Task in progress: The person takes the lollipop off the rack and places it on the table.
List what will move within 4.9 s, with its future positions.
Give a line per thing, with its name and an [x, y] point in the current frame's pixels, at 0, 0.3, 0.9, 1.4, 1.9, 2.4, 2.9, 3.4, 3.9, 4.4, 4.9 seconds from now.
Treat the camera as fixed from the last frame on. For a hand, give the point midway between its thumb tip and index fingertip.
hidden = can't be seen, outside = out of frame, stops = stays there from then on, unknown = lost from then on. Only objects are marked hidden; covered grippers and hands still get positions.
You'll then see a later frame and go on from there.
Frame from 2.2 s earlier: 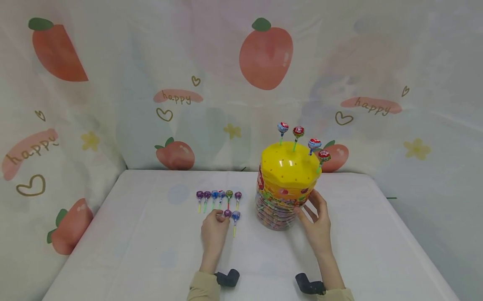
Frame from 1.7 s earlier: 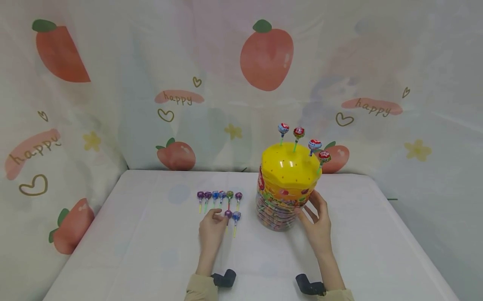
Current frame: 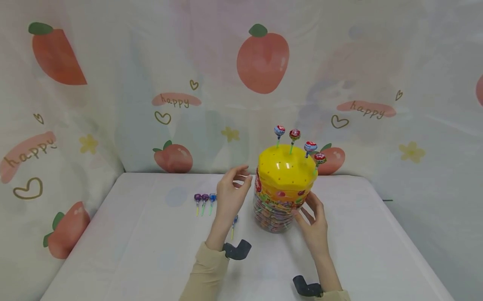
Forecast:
blue lollipop with green stick: [279, 131] [279, 131] [279, 131] [279, 131] [280, 131] [279, 131] [278, 126] [270, 140] [257, 158] [242, 178] [226, 197]
left hand: [258, 171] [262, 161] [277, 143] [284, 135] [286, 135] [286, 133] [285, 129] [278, 144] [266, 162] [250, 182] [235, 200]

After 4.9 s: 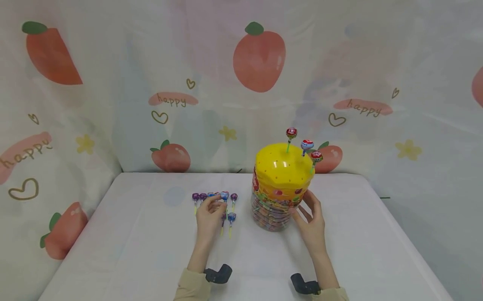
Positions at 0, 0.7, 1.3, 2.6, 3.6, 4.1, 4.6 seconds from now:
blue lollipop with green stick: [224, 196] [216, 212] [215, 216] hidden hidden [213, 217] [213, 217]
left hand: [233, 199] [223, 216] [221, 220] [224, 210] [247, 181] [261, 163] [278, 148]

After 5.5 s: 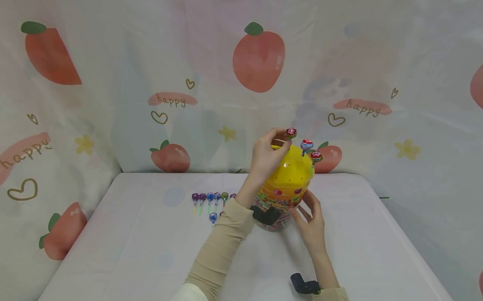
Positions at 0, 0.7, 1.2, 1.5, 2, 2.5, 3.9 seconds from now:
red-green lollipop with green stick: [291, 134] [290, 130] [284, 134] [277, 145] [259, 161] [236, 180] [206, 208]
left hand: [298, 138] [298, 134] [292, 138] [286, 149] [267, 165] [246, 183] [214, 211]

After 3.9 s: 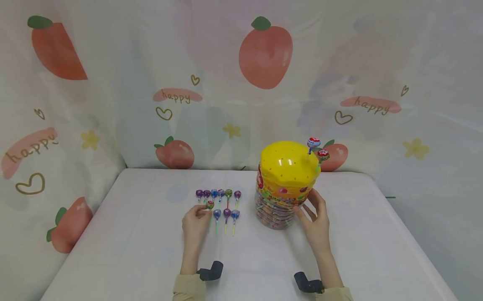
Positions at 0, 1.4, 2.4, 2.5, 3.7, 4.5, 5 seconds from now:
left hand: [218, 208] [216, 216] [228, 204] [234, 203] [282, 178] [311, 144] [320, 145]

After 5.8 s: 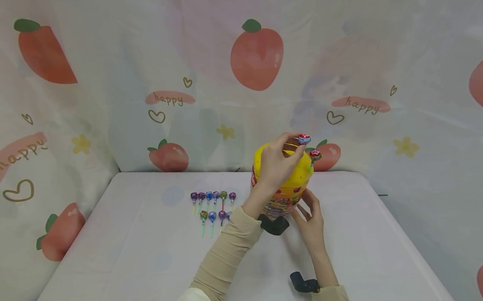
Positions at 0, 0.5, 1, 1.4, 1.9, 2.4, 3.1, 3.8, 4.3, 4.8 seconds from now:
blue lollipop with yellow stick: [303, 140] [292, 143] [279, 158] [261, 173] [243, 186] [226, 194] [205, 202] [193, 211] [195, 213] [195, 214]
left hand: [311, 141] [301, 145] [288, 160] [270, 175] [252, 187] [236, 194] [214, 202] [201, 211] [204, 214] [203, 215]

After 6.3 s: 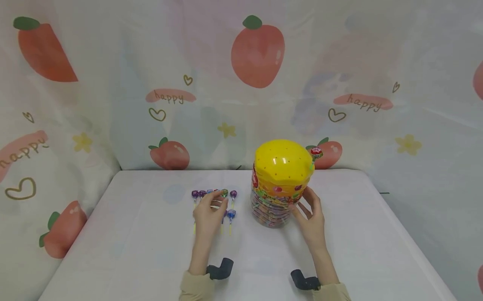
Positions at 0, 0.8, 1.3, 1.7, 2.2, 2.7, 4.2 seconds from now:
red-green lollipop: [316, 153] [316, 153] [316, 153] [316, 153] [316, 153] [317, 152] [271, 170]
left hand: [234, 195] [265, 174] [286, 163] [309, 155] [324, 152] [327, 152] [284, 169]

